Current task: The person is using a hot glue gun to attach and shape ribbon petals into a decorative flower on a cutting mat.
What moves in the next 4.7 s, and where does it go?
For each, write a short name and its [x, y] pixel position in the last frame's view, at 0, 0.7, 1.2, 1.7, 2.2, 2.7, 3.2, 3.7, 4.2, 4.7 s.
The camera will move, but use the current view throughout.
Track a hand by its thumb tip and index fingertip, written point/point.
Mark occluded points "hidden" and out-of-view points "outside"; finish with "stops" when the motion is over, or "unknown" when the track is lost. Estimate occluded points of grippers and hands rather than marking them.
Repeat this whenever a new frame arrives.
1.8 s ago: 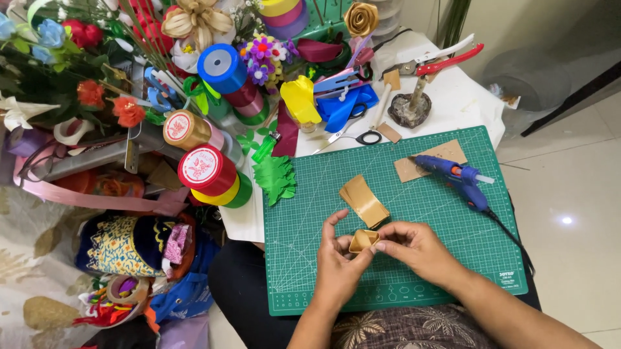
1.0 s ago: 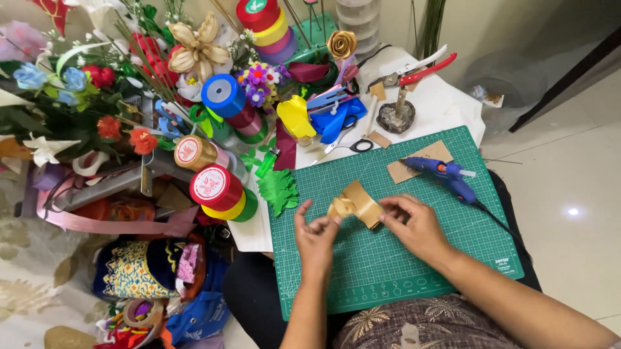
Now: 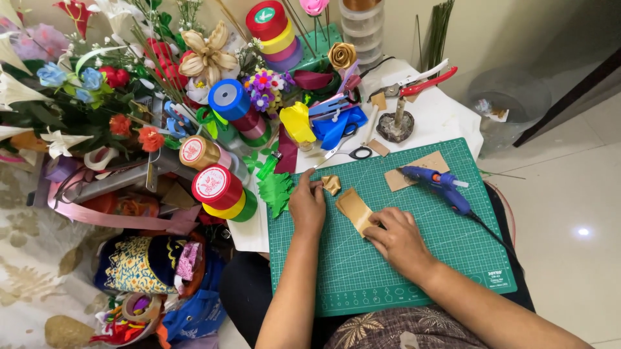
left hand: [319, 189]/[314, 170] [331, 227]/[338, 205] [359, 244]/[357, 217] [364, 242]/[354, 217] [368, 240]/[358, 221] [362, 243]/[363, 236] [364, 245]/[364, 244] [348, 237]/[354, 249] [360, 251]/[363, 278] [388, 263]/[390, 258]
right hand: [368, 237]/[367, 235] [389, 229]/[385, 243] [364, 256]/[360, 246] [367, 246]/[370, 248] [377, 243]/[373, 248] [387, 236]/[369, 239] [384, 257]/[363, 243] [374, 261]/[357, 236] [392, 251]/[371, 206] [395, 256]/[366, 210]

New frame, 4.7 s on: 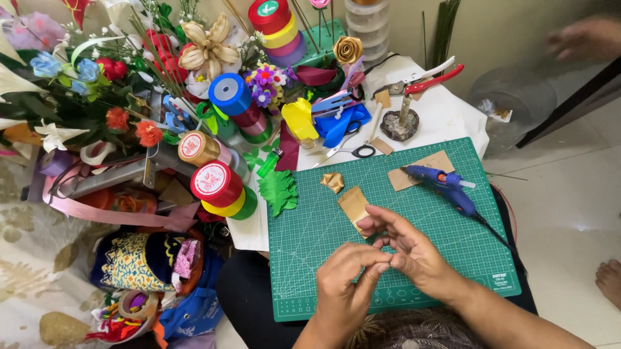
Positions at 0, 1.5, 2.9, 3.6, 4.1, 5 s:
left hand: [389, 263]/[392, 258] [389, 260]/[392, 260] [388, 256]/[397, 248] [380, 251]/[379, 245] [367, 246]/[370, 233] [388, 252]/[387, 255]
right hand: [397, 256]/[367, 209] [382, 260]/[349, 228] [382, 255]/[348, 227] [373, 248]/[373, 206] [381, 245]/[396, 193] [391, 253]/[380, 199]

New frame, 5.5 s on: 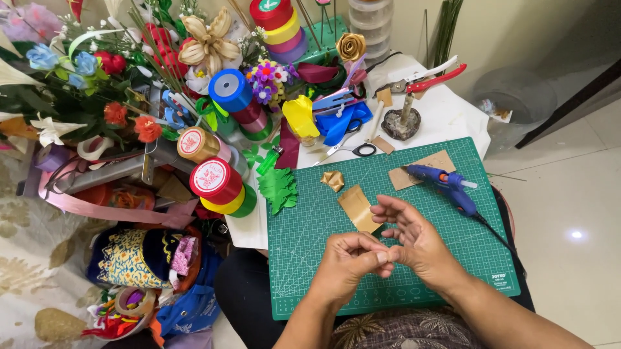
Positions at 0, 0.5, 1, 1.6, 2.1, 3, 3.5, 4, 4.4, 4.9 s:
left hand: [389, 254]/[387, 255] [390, 257]/[388, 257] [383, 251]/[387, 254] [385, 247]/[389, 235] [385, 249]/[383, 245] [380, 243]/[380, 255] [374, 245]/[376, 253] [355, 233]/[354, 259] [365, 242]/[360, 275] [369, 248]/[363, 278]
right hand: [390, 252]/[379, 199] [388, 253]/[370, 206] [389, 250]/[368, 208] [389, 240]/[368, 208] [386, 240]/[364, 209] [372, 246]/[363, 211] [383, 228]/[365, 213] [378, 238]/[369, 222] [377, 249]/[368, 242] [375, 252]/[370, 248]

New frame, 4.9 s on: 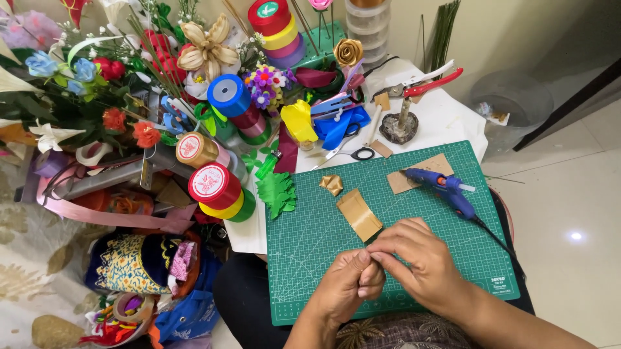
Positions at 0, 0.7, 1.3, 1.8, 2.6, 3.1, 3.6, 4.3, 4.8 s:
left hand: [368, 251]/[363, 281] [375, 252]/[363, 281] [369, 255]/[358, 281] [372, 259]/[357, 287] [372, 253]/[373, 245] [373, 249]/[369, 246] [360, 245]/[364, 252] [372, 249]/[372, 248] [379, 269]/[370, 269]
right hand: [374, 255]/[369, 251] [372, 246]/[380, 246] [376, 252]/[372, 248] [373, 259]/[368, 256] [381, 246]/[374, 248] [378, 248]/[371, 246] [374, 251]/[365, 247] [384, 242]/[377, 245] [368, 260]/[372, 273]

